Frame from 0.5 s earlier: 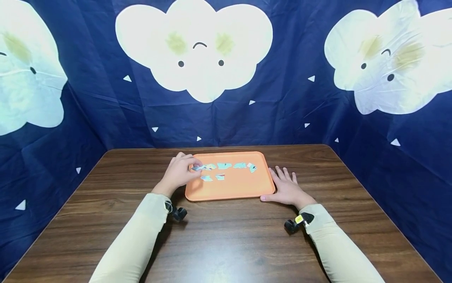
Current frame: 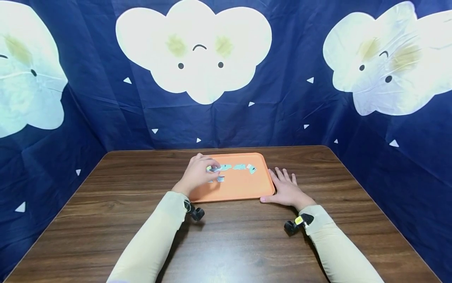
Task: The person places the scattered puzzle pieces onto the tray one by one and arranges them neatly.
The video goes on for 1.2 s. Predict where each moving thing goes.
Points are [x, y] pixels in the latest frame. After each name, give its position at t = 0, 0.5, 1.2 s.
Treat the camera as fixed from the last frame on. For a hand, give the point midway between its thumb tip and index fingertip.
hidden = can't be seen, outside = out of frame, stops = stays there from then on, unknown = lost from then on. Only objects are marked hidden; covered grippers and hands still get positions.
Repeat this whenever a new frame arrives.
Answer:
small blue puzzle piece: [215, 170] [231, 172] hidden
left hand: [213, 171] [229, 175] unknown

